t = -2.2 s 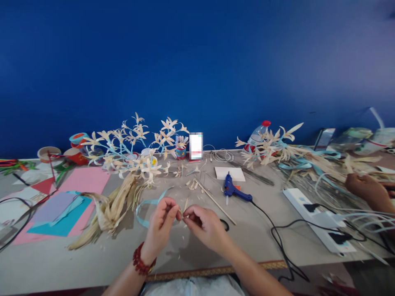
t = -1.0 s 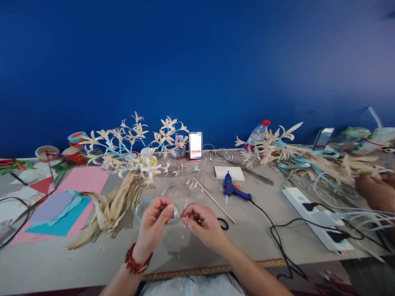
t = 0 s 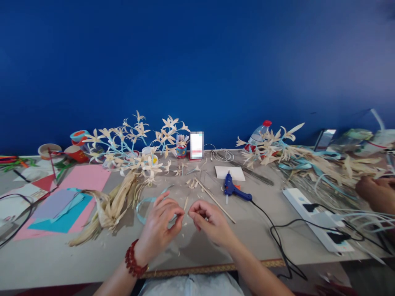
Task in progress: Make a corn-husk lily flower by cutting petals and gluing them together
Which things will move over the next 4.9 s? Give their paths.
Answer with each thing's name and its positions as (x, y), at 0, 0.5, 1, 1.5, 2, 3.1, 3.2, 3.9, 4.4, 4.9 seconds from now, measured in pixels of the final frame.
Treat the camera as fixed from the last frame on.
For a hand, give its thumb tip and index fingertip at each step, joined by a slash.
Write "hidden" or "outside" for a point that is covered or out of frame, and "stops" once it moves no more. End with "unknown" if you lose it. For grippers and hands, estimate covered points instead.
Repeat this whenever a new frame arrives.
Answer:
left hand: (180, 216)/(185, 217) (178, 214)/(182, 214) (179, 212)/(181, 210) (182, 213)/(183, 209) (182, 209)/(183, 212) (181, 215)/(188, 214) (182, 216)/(189, 215) (182, 214)/(183, 212) (183, 211)/(182, 209) (183, 209)/(184, 205)
right hand: (190, 213)/(192, 218) (191, 213)/(193, 218) (194, 220)/(192, 219) (189, 214)/(183, 214) (193, 213)/(189, 212) (190, 210)/(187, 212) (191, 210)/(188, 214) (191, 218)/(191, 221) (189, 220)/(193, 222) (192, 215)/(191, 212)

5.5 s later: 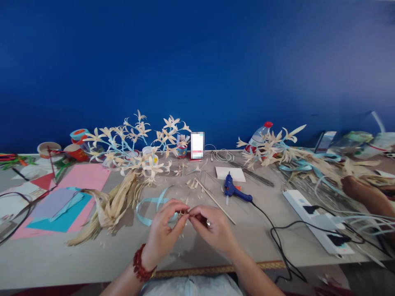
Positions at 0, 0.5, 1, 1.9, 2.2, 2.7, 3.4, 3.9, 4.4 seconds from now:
left hand: (186, 214)/(190, 211) (183, 215)/(187, 209) (180, 213)/(184, 209) (175, 211)/(177, 209) (174, 212)/(176, 211) (174, 211)/(178, 209) (182, 219)/(186, 213) (177, 217)/(181, 218) (176, 213)/(180, 212)
right hand: (191, 218)/(189, 219) (193, 216)/(192, 219) (195, 214)/(194, 219) (197, 212)/(197, 216) (198, 212)/(197, 215) (195, 213)/(191, 204) (189, 219)/(187, 222) (190, 220)/(189, 224) (192, 216)/(193, 224)

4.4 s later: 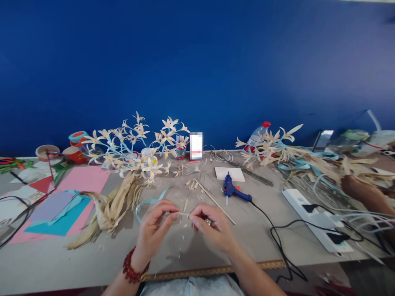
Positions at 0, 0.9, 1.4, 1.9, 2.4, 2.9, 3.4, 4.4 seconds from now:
thin corn-husk strip: (185, 215) (184, 213) (186, 215) (183, 215) (184, 217) (186, 218) (184, 217) (189, 224)
left hand: (175, 214)/(179, 213) (175, 216)/(179, 211) (176, 214)/(179, 211) (180, 216)/(181, 213) (179, 215)/(181, 219) (182, 215)/(183, 218) (184, 216)/(184, 217) (191, 226)/(186, 227)
right hand: (192, 217)/(193, 225) (190, 214)/(192, 221) (193, 220)/(196, 225) (188, 221)/(183, 219) (189, 219)/(186, 219) (191, 220)/(186, 222) (190, 218)/(186, 218) (197, 219)/(192, 214)

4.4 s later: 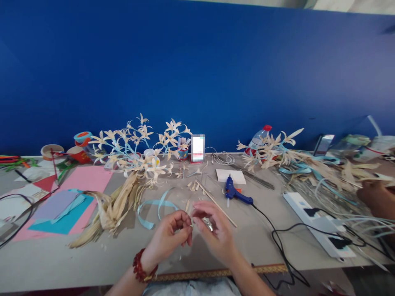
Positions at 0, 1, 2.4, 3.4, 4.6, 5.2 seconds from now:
thin corn-husk strip: (191, 224) (187, 223) (187, 217) (186, 218) (180, 202) (185, 204)
left hand: (194, 226)/(189, 228) (186, 223)/(187, 225) (186, 217)/(186, 218) (183, 215)/(183, 215) (179, 196)/(178, 197) (182, 205)/(184, 200)
right hand: (200, 220)/(195, 214) (194, 224)/(190, 227) (193, 220)/(187, 220) (192, 220)/(191, 223) (198, 198)/(199, 203) (187, 206)/(187, 211)

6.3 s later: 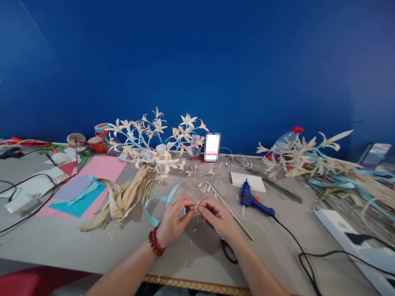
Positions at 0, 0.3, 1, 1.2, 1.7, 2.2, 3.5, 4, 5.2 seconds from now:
left hand: (194, 210)/(197, 206) (194, 209)/(198, 206) (193, 209)/(199, 206) (192, 208)/(197, 205) (189, 206)/(195, 204) (192, 207)/(196, 202) (188, 203)/(193, 202) (190, 206)/(194, 206) (191, 207)/(195, 208)
right hand: (198, 207)/(200, 216) (199, 208)/(200, 216) (201, 210)/(201, 217) (201, 210)/(201, 217) (203, 210)/(202, 215) (203, 210)/(203, 215) (206, 208)/(206, 215) (209, 204)/(210, 212) (208, 205)/(209, 212)

